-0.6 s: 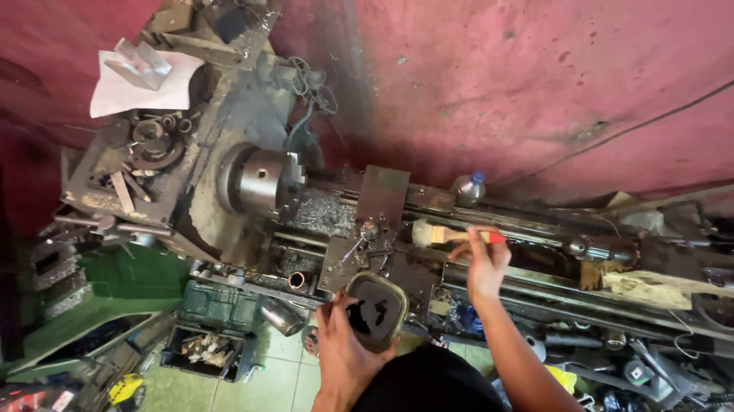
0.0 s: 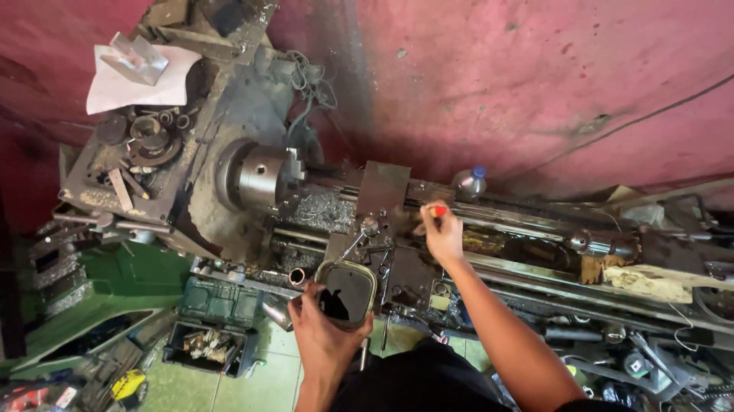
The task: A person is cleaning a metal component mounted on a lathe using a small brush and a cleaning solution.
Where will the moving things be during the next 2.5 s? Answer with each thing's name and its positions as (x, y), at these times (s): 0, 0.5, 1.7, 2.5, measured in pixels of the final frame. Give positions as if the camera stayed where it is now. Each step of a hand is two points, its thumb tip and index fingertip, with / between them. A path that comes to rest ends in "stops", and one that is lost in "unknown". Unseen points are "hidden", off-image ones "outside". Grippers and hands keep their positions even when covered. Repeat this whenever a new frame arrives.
small paintbrush with red-tipped wooden handle: (422, 216) (421, 185) (397, 172) (405, 198)
right hand: (423, 209)/(422, 214) (424, 184)/(421, 185) (403, 170)/(398, 174) (410, 196)/(408, 193)

